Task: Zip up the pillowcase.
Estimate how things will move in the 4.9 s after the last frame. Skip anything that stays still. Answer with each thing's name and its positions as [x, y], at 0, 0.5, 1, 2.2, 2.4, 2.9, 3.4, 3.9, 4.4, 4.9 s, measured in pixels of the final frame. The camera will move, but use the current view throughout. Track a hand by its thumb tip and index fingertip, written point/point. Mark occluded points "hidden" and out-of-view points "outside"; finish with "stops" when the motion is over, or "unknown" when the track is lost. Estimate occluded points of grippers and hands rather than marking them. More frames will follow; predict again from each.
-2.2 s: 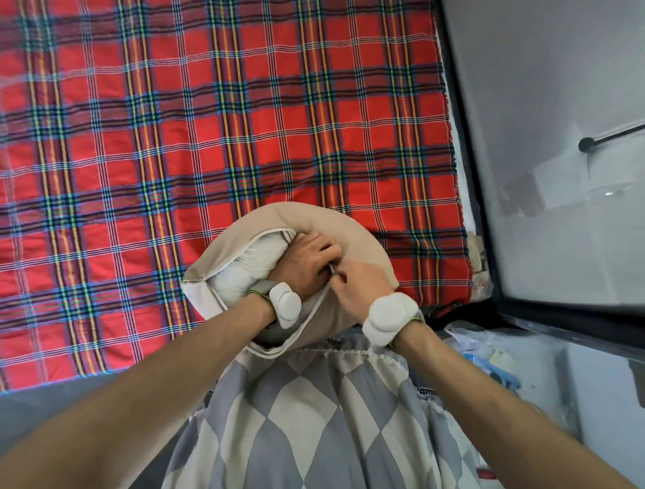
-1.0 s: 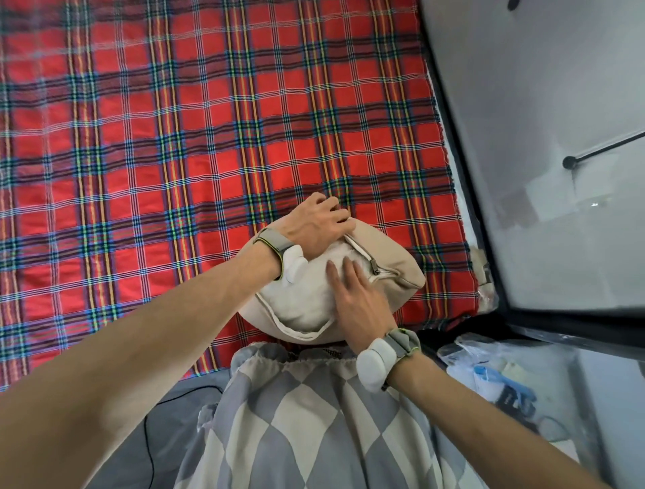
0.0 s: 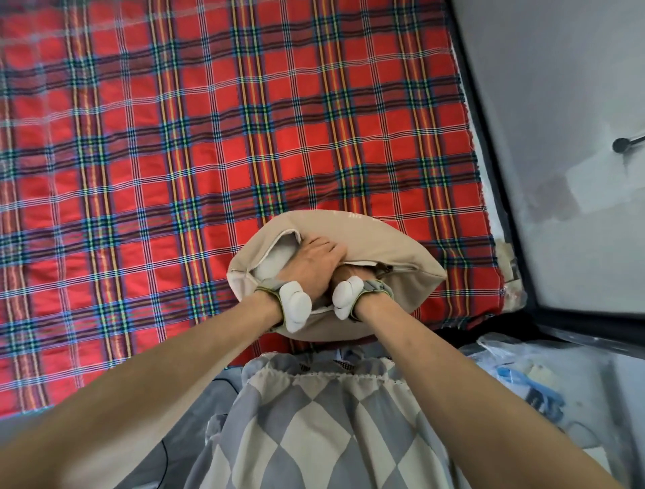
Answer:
pillow in beige zippered pillowcase: [336, 272] [321, 266] [323, 270] [329, 282] [333, 284] [336, 285] [336, 287] [337, 290] [334, 290] [333, 285]
left hand: [335, 265]/[340, 259] [323, 244]/[321, 247] [329, 248]/[329, 249] [339, 279]/[341, 288] [346, 288]/[342, 293] [351, 286]/[343, 288] [356, 284]/[348, 288] [355, 286]/[343, 287] [351, 285]/[347, 285] [344, 282]/[348, 277]
right hand: [335, 272]/[338, 261] [320, 278]/[322, 265] [342, 276]/[345, 273] [351, 280]/[353, 278] [353, 282]/[355, 282] [360, 282]/[356, 282] [361, 274]/[360, 276] [362, 281]/[364, 275] [368, 281]/[365, 284] [373, 273]/[367, 280]

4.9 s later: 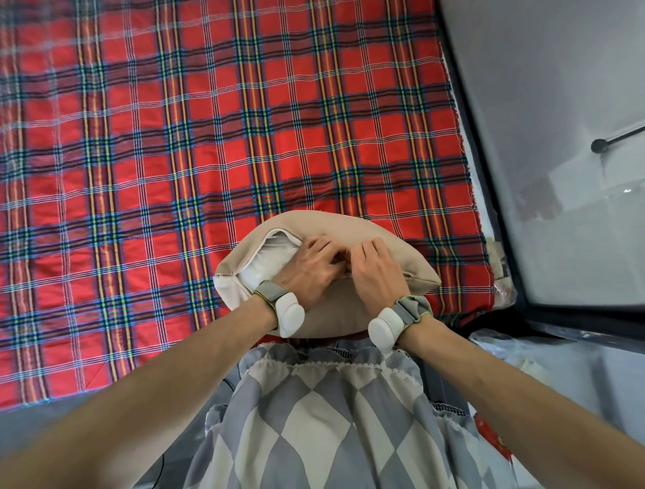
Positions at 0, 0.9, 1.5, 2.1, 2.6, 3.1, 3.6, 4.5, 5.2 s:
pillow in beige zippered pillowcase: [326, 274] [325, 274] [324, 280] [322, 280] [321, 282] [316, 283] [312, 280] [333, 273] [331, 274]
left hand: [337, 272]/[340, 268] [344, 276]/[336, 278] [352, 280]/[340, 286] [350, 281]/[337, 284] [350, 283]/[338, 288] [344, 285]/[338, 283] [311, 279]/[309, 240] [288, 242]/[293, 231] [296, 232]/[298, 234]
right hand: [363, 262]/[358, 270] [362, 284]/[367, 282] [380, 288]/[381, 279] [388, 280]/[393, 282] [356, 277]/[363, 293] [344, 278]/[356, 293] [329, 275]/[336, 294] [346, 262]/[361, 260] [289, 297]/[296, 253]

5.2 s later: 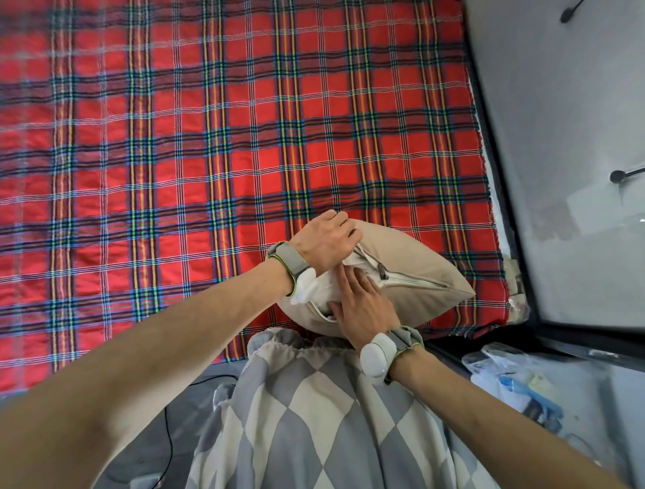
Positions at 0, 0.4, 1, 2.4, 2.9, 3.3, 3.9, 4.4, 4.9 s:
pillow in beige zippered pillowcase: [371, 279] [371, 278] [370, 278] [358, 273] [360, 278] [357, 276] [364, 284] stops
left hand: [341, 239]/[342, 241] [346, 237]/[348, 235] [346, 243]/[353, 239] [333, 248]/[331, 252] [332, 262]/[331, 263] [332, 260]/[333, 252] [345, 283]/[351, 287] [354, 289]/[345, 291] [356, 293]/[345, 289]
right hand: [331, 298]/[338, 258] [331, 300]/[335, 258] [323, 295]/[334, 259] [325, 292]/[341, 260] [330, 306]/[342, 275] [351, 285]/[353, 283] stops

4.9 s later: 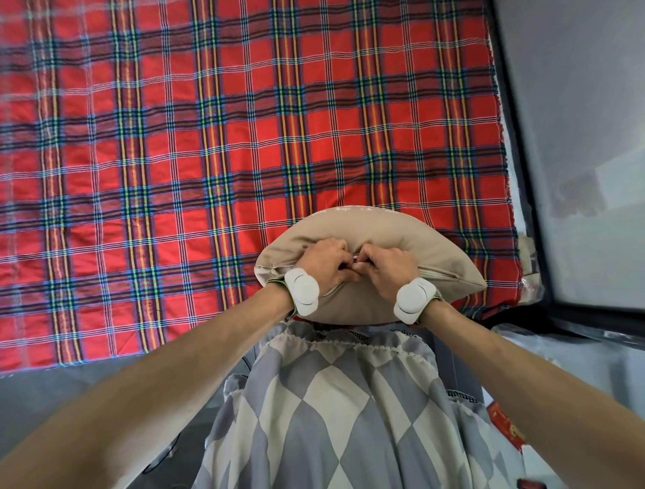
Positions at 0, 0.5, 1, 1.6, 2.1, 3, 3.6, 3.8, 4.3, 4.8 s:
pillow in beige zippered pillowcase: [369, 266] [367, 269] [363, 263] [366, 265] [360, 265] [363, 262] [355, 267] [365, 265] [360, 266] [365, 261]
left hand: [359, 275]/[348, 270] [353, 275]/[346, 273] [360, 262]/[346, 263] [361, 263]/[349, 266] [355, 264]/[347, 262] [355, 266]/[349, 265] [334, 259]/[340, 230] [330, 260]/[322, 217] [305, 242]/[302, 213] [284, 256]/[275, 232]
right hand: [354, 263]/[360, 262] [358, 286]/[355, 277] [378, 283]/[371, 274] [392, 264]/[402, 254] [392, 265]/[400, 281] [359, 263]/[372, 281] [339, 266]/[349, 283] [348, 261]/[362, 280] [335, 262]/[348, 276] [347, 249]/[351, 267]

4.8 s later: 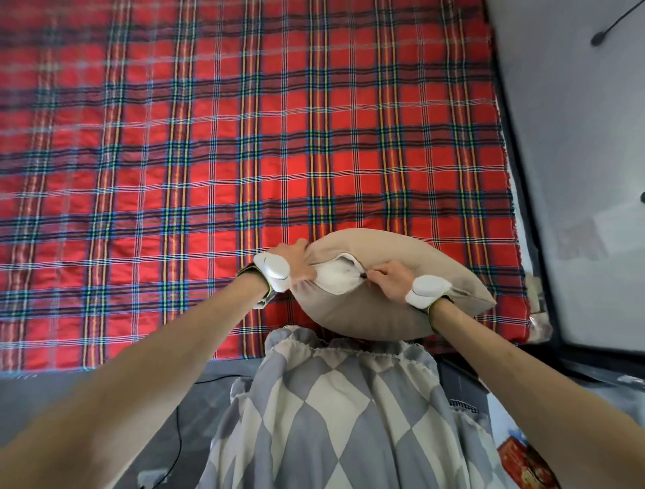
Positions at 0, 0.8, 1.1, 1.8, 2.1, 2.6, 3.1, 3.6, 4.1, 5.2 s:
pillow in beige zippered pillowcase: [383, 283] [377, 285] [369, 285] [410, 280] [425, 283] [426, 288] [424, 287] [400, 275] [404, 278] [407, 287]
left hand: [311, 274]/[303, 253] [294, 259]/[293, 260] [287, 257]/[281, 251] [328, 275]/[330, 276] [354, 260]/[366, 242] [365, 260]/[374, 241] [362, 250]/[367, 245] [342, 283]/[340, 271] [337, 271]/[338, 269] [331, 284]/[341, 289]
right hand: [367, 271]/[370, 288] [309, 302]/[307, 289] [399, 271]/[420, 252] [457, 245]/[497, 242] [385, 289]/[377, 274] [374, 301]/[369, 293] [355, 312]/[362, 272] [347, 286]/[344, 274] [356, 305]/[356, 290] [360, 301]/[353, 297]

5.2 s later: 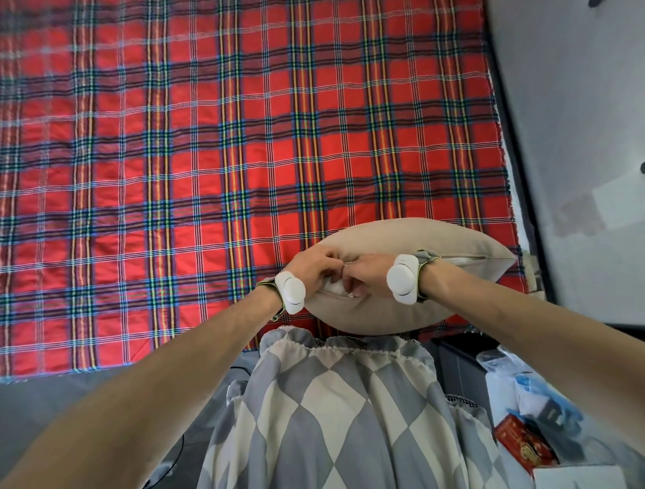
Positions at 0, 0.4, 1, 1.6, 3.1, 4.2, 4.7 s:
left hand: [322, 274]/[333, 279] [337, 281]/[349, 289] [336, 285]/[346, 292] [346, 289]/[348, 289] [356, 294]/[347, 294] [357, 277]/[349, 279] [357, 276]/[350, 276]
right hand: [353, 290]/[347, 286] [358, 285]/[356, 285] [357, 285]/[356, 283] [357, 282]/[356, 281] [360, 279]/[355, 280] [361, 271]/[366, 273] [360, 269]/[361, 264]

